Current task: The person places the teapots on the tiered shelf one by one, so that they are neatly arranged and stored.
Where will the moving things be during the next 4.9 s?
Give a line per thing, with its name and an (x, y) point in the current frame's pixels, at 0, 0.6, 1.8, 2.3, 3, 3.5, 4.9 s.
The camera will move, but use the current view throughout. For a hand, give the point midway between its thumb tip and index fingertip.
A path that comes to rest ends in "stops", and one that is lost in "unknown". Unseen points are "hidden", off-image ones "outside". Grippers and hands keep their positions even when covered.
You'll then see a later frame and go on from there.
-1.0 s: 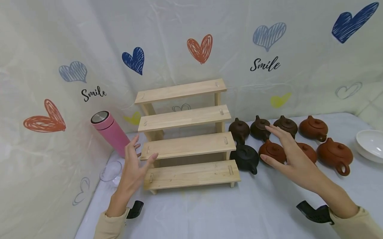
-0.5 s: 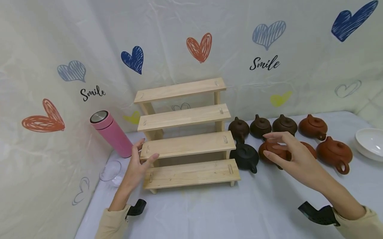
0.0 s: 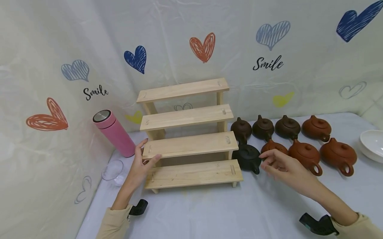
black clay teapot: (247, 157) (247, 157) (247, 156) (254, 144) (258, 110) (208, 94) (164, 84)
right hand: (267, 163) (261, 171) (258, 170) (266, 159) (272, 127) (222, 106) (168, 91)

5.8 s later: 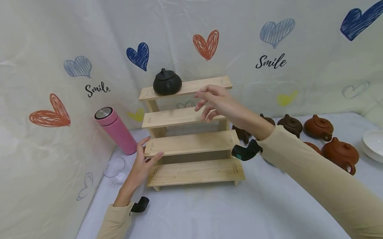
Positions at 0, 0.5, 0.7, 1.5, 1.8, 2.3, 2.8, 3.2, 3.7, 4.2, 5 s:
red clay teapot: (278, 150) (278, 150) (278, 150) (278, 150) (278, 150) (276, 150) (271, 141) (252, 113) (216, 80) (207, 75) (207, 75)
right hand: (201, 96) (262, 142) (286, 154) (292, 167) (286, 164) (287, 165) (286, 157) (268, 128) (230, 89) (219, 81) (217, 79)

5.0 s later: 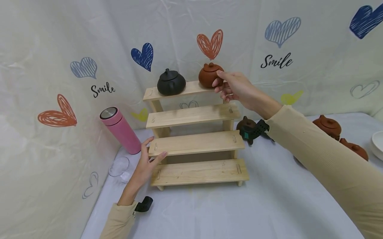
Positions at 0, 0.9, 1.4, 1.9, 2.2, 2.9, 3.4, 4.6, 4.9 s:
red clay teapot: (308, 159) (308, 159) (308, 159) (308, 159) (308, 159) (308, 159) (313, 155) (206, 117) (190, 111)
right hand: (221, 79) (256, 99) (302, 148) (334, 168) (341, 161) (327, 171) (326, 170) (223, 130) (205, 121)

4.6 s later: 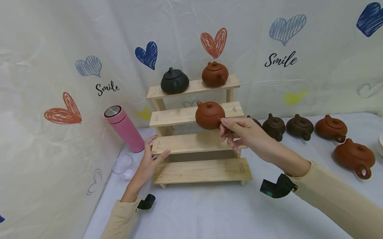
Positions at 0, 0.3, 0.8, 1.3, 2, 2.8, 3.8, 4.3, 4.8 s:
red clay teapot: (210, 115) (194, 109) (185, 110) (179, 109) stops
large red clay teapot: (354, 156) (354, 156) (354, 156) (354, 156) (354, 156) (354, 156) (354, 156) (342, 150) (338, 148)
right hand: (227, 129) (208, 120) (198, 118) (188, 119) (211, 125) unknown

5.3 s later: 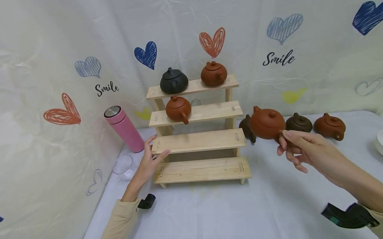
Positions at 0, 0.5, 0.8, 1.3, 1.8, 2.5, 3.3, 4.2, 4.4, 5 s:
large red clay teapot: (267, 123) (226, 102) (223, 103) stops
dark brown clay teapot: (245, 127) (245, 127) (245, 127) (245, 127) (245, 127) (245, 127) (245, 127) (252, 122) (257, 123) (249, 143)
right hand: (289, 141) (243, 114) (238, 113) (235, 111) (248, 108) (270, 131) (254, 137) (261, 137) (268, 139) (270, 165)

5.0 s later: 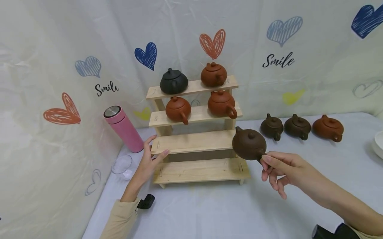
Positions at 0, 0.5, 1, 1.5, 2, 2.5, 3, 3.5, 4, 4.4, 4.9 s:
dark brown clay teapot: (249, 144) (196, 145) (182, 140) (179, 137) stops
right hand: (269, 166) (214, 164) (195, 155) (190, 151) (186, 153) (193, 151) (245, 150) (293, 141) (293, 138) (282, 137) (278, 137)

